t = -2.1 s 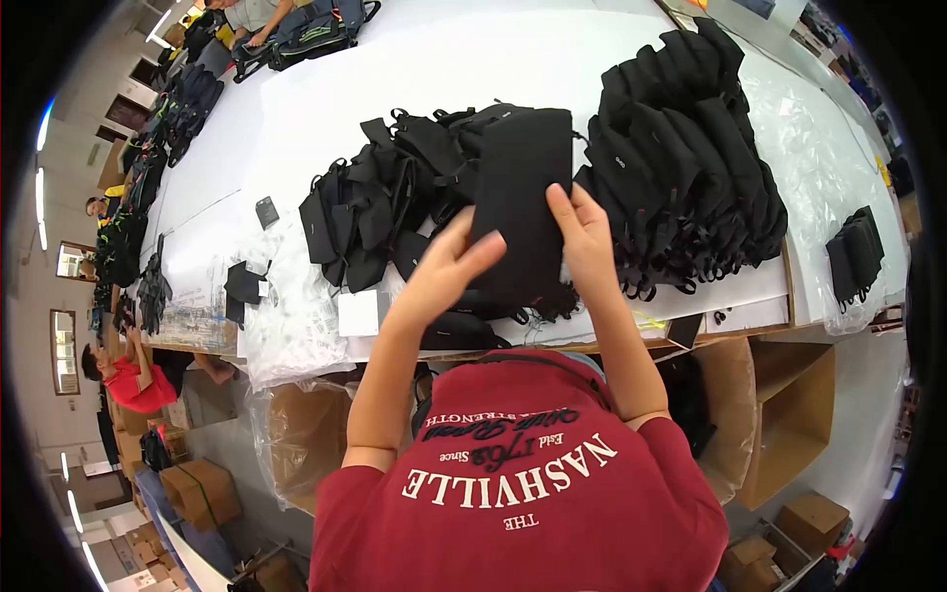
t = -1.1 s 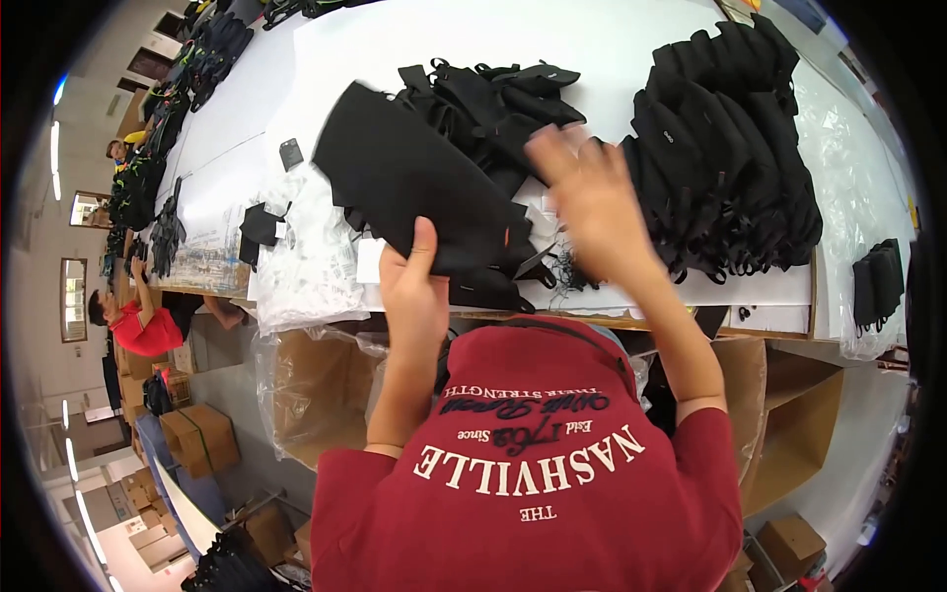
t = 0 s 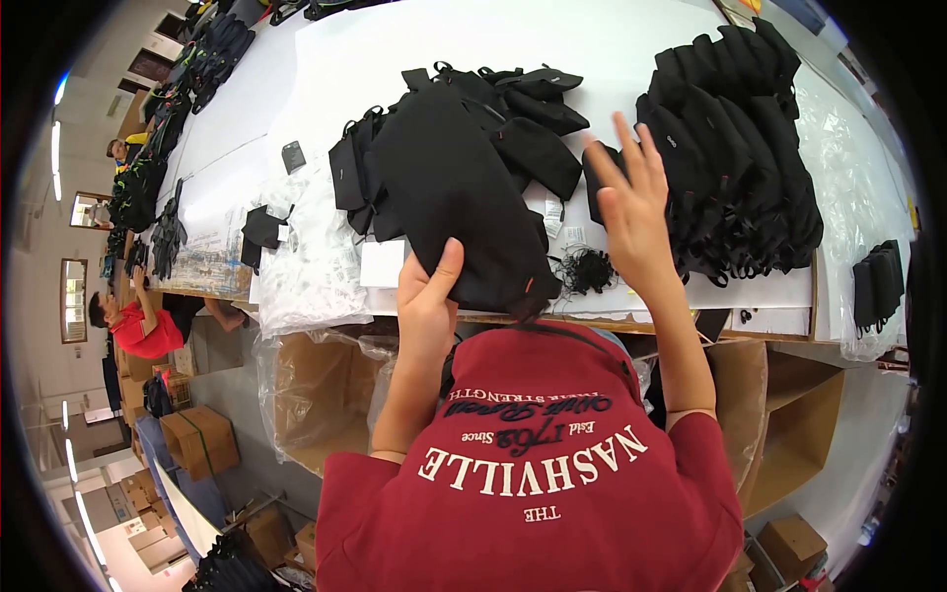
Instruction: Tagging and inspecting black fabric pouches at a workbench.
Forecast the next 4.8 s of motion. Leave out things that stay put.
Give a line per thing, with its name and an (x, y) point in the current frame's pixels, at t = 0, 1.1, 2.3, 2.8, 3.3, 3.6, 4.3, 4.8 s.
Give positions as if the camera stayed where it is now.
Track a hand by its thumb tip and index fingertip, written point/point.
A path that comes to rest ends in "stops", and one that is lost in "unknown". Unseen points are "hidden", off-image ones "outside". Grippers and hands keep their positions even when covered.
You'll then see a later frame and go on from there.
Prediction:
black fabric zip pouch: (459, 200) (505, 226) (558, 239) (570, 236) (564, 219) (564, 205) (566, 194) (556, 213)
dark gray hang tag: hidden hidden (514, 276) (577, 146) (505, 141) (604, 147) hidden hidden
left hand: (447, 243)/(461, 211) (494, 266)/(492, 220) (416, 221)/(487, 218) (455, 248)/(454, 215) (550, 280)/(543, 213) (527, 271)/(540, 212) (524, 225)/(507, 221) (507, 250)/(520, 241)
right hand: (601, 183)/(584, 138) (550, 228)/(540, 165) (556, 220)/(563, 207) (587, 187)/(573, 187) (574, 173)/(552, 181) (587, 163)/(563, 166) (603, 158)/(582, 158) (591, 178)/(573, 173)

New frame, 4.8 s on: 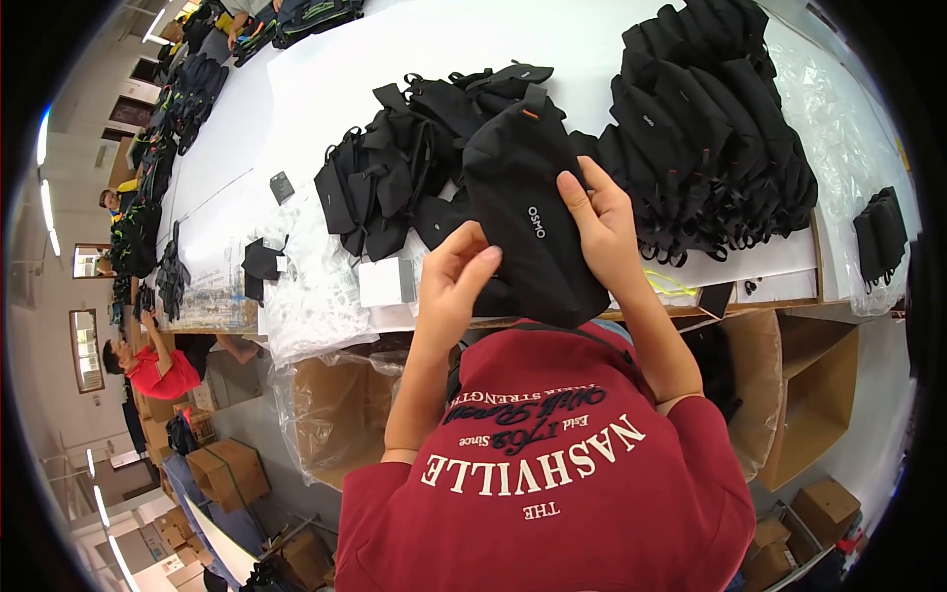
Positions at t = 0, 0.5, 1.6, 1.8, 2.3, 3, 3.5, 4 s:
black fabric zip pouch: (533, 215) (531, 214) (535, 220) (535, 222) (527, 237) (532, 231) (519, 236) (531, 232)
left hand: (490, 258)/(502, 248) (498, 257)/(491, 254) (504, 264)/(497, 256) (496, 267)/(497, 256) (483, 258)/(488, 255) (494, 273)/(491, 267) (491, 270)/(495, 268) (495, 277)/(488, 272)
right hand: (562, 174)/(545, 171) (560, 182)/(553, 175) (527, 259)/(542, 255) (525, 264)/(540, 260) (528, 263)/(545, 262) (519, 275)/(542, 270) stops

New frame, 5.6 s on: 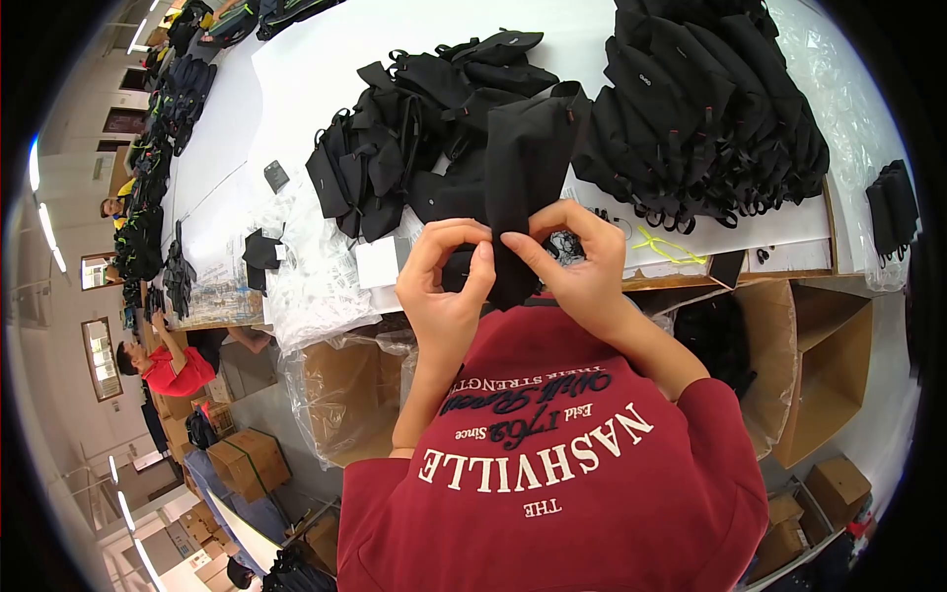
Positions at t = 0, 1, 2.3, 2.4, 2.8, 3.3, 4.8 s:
black fabric zip pouch: (522, 195) (487, 205) (501, 225) (500, 221) (512, 217) (521, 214) (527, 214)
dark gray hang tag: hidden (622, 143) hidden hidden hidden hidden (585, 218)
left hand: (484, 247)/(480, 240) (429, 220)/(446, 214) (463, 232)/(459, 216) (466, 236)/(466, 224) (494, 248)/(487, 234) (495, 249)/(489, 239) (499, 256)/(497, 247)
right hand: (511, 240)/(533, 235) (542, 215)/(543, 175) (527, 225)/(536, 243) (523, 228)/(538, 241) (519, 236)/(525, 231) (518, 247)/(520, 237) (516, 252)/(525, 240)

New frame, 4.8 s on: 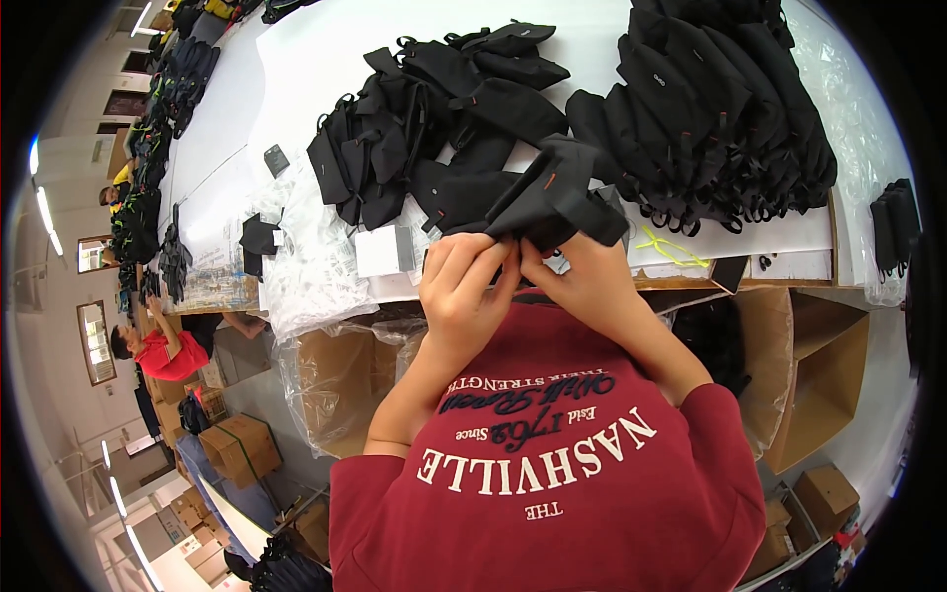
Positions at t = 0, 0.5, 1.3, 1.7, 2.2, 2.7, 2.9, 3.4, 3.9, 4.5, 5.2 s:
black fabric zip pouch: (536, 210) (524, 205) (543, 271) (551, 271) (553, 265) (556, 273) (540, 260) (561, 253) (564, 249) (515, 202) (495, 201)
dark gray hang tag: (595, 218) (627, 213) (588, 189) (654, 164) (660, 168) hidden hidden hidden hidden hidden hidden
left hand: (505, 251)/(504, 242) (503, 246)/(498, 217) (516, 286)/(513, 276) (526, 280)/(518, 264) (529, 277)/(522, 263) (559, 265)/(549, 260) (549, 182)/(540, 172) (542, 183)/(541, 172) (540, 170)/(534, 163) (499, 216)/(487, 182) (486, 197)/(496, 183)
right hand: (523, 248)/(532, 236) (525, 244)/(525, 235) (602, 221)/(569, 199) (669, 143)/(649, 147) (666, 157)/(650, 162) (573, 271)/(578, 256) (571, 281)/(575, 265) (594, 276)/(596, 261) (597, 274)/(598, 260) (558, 230)/(557, 213) (582, 266)/(566, 232)

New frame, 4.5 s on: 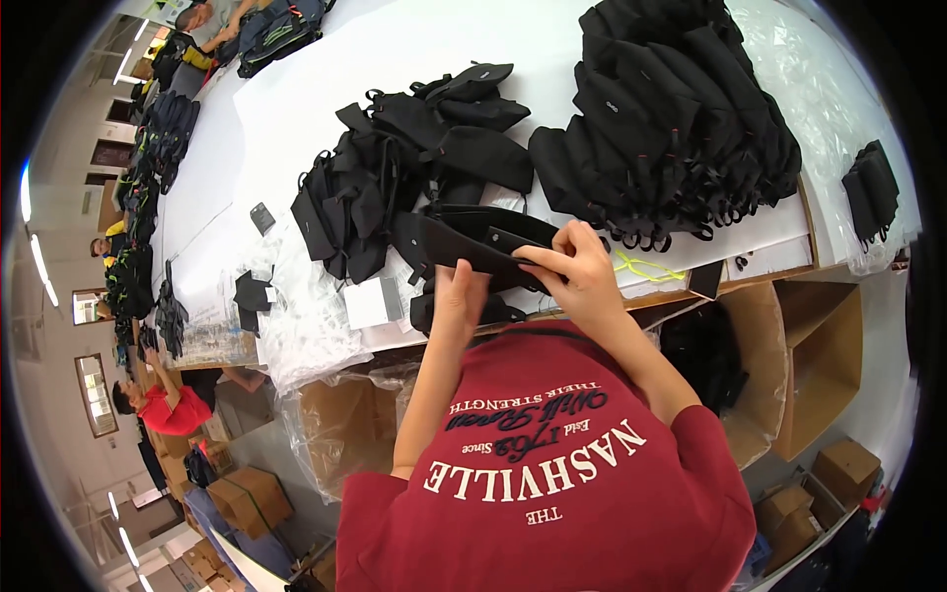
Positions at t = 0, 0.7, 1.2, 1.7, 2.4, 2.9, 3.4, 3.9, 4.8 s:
black fabric zip pouch: (488, 246) (470, 247) (459, 253) (450, 265) (431, 260) (430, 268) (450, 282) (433, 274) (455, 266)
left hand: (475, 260)/(462, 228) (462, 242)/(471, 227) (426, 252)/(455, 234) (444, 277)/(470, 263) (409, 273)/(444, 253) (400, 275)/(430, 253) (452, 282)/(453, 254) (418, 257)/(439, 244) (424, 263)/(439, 246)
right hand: (531, 268)/(528, 252) (556, 299)/(537, 270) (563, 279)/(556, 272) (550, 298)/(544, 287) (581, 390)/(633, 372) (582, 567)/(632, 544) (465, 214)/(426, 174) (483, 284)/(474, 277) (526, 556)/(582, 531)

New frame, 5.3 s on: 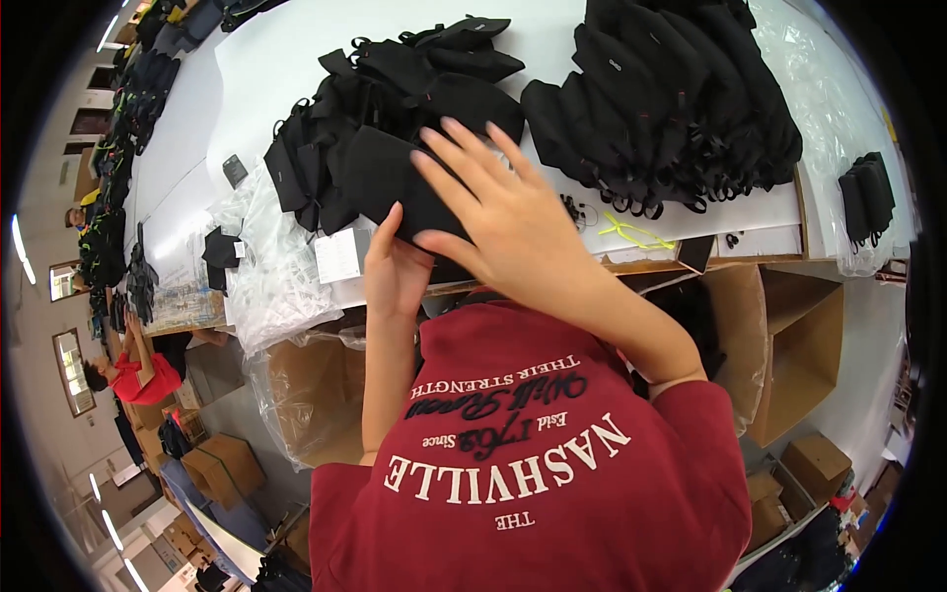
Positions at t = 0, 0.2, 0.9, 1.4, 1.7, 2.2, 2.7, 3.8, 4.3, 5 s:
black fabric zip pouch: (414, 192) (421, 201) (432, 191) (495, 212) (490, 206) (502, 175) (587, 103) (607, 82) stops
left hand: (390, 209)/(410, 188) (382, 196)/(401, 177) (391, 182)/(426, 162) (439, 204)/(423, 166) (414, 177)/(404, 162) (535, 234)/(539, 182) outside/(619, 577) (321, 247)/(293, 249) (344, 259)/(304, 261) (319, 257)/(308, 262)
right hand: (432, 240)/(435, 171) (479, 359)/(468, 338) (474, 265)/(443, 214) (552, 189)/(547, 163) (555, 172)/(545, 177) (567, 134)/(551, 139) (650, 134)/(624, 124) (800, 130)/(810, 99) (587, 217)/(589, 213) (613, 231)/(614, 223)

